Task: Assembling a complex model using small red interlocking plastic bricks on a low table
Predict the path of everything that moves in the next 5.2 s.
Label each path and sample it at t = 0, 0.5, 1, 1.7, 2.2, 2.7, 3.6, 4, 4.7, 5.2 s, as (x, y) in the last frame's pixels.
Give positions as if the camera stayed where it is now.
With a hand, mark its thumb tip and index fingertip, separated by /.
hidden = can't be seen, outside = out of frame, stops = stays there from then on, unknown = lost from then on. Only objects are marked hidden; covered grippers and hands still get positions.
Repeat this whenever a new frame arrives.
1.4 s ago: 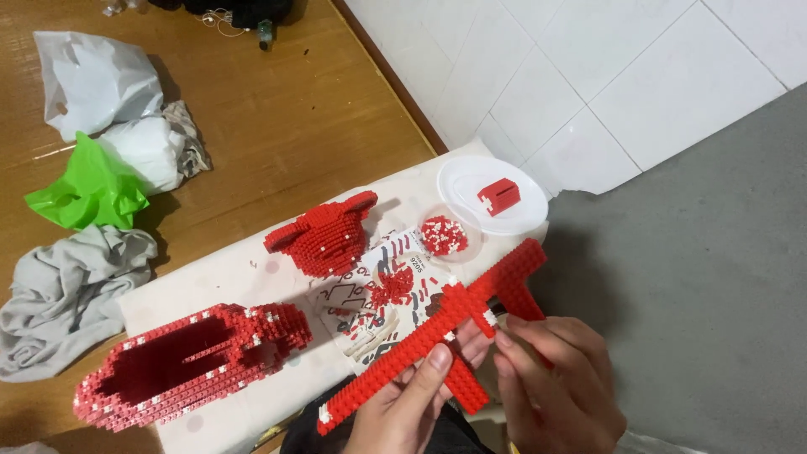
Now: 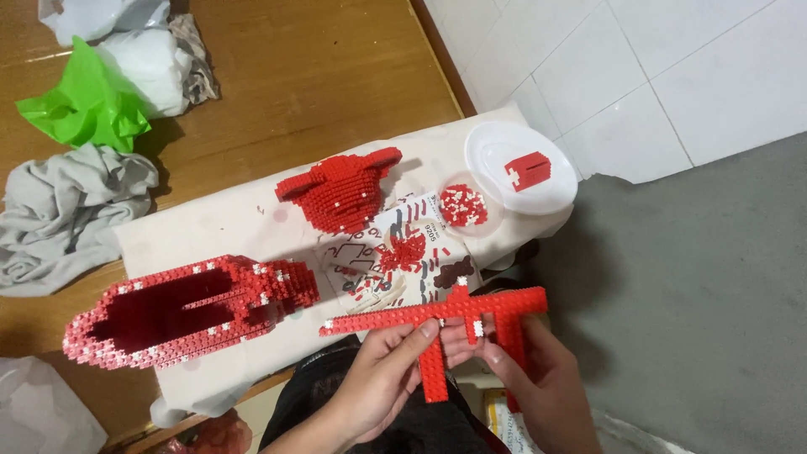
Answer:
red brick gun-shaped model: (451, 309) (426, 287) (418, 242) (419, 237) (422, 224) (468, 249) (499, 240) (500, 240) (527, 240) (564, 259)
tiny red brick: hidden hidden hidden hidden hidden hidden (507, 183) (537, 183) (583, 233) (551, 250)
left hand: (433, 325)/(467, 322) (414, 291)/(437, 296) (430, 255)/(417, 260) (431, 253)/(420, 253) (421, 237)/(444, 242) (448, 256)/(457, 226) (486, 266)/(466, 241) (484, 268)/(483, 241) (498, 279)/(491, 233) (532, 293)/(536, 235)
right hand: (487, 347)/(483, 330) (482, 310)/(470, 302) (476, 218)/(469, 221) (452, 221)/(459, 217) (451, 224)/(464, 228) (461, 220)/(466, 228) (513, 188)/(509, 183) (552, 188)/(553, 177) (587, 245)/(590, 234) (565, 258)/(561, 253)

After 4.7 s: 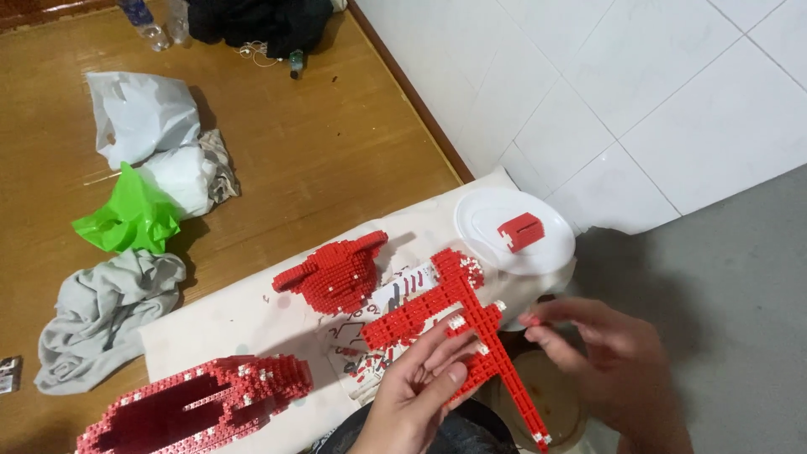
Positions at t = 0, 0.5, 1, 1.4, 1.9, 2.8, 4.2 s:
red brick gun-shaped model: (484, 328) (508, 351) (506, 357) (509, 356) (506, 365) (503, 365) (498, 364)
tiny red brick: (530, 320) (478, 352) (475, 358) (474, 361) (468, 364) hidden hidden
left hand: (457, 371)/(452, 322) (479, 389)/(482, 328) (480, 390)/(484, 330) (475, 383)/(485, 337) (461, 374)/(481, 345) (452, 372)/(475, 343) (459, 378)/(478, 345)
right hand: (535, 332)/(536, 322) (491, 359)/(487, 354) (484, 365)/(484, 362) (481, 365)/(483, 361) (469, 372)/(472, 358) (463, 368)/(475, 363) (460, 368)/(464, 356)

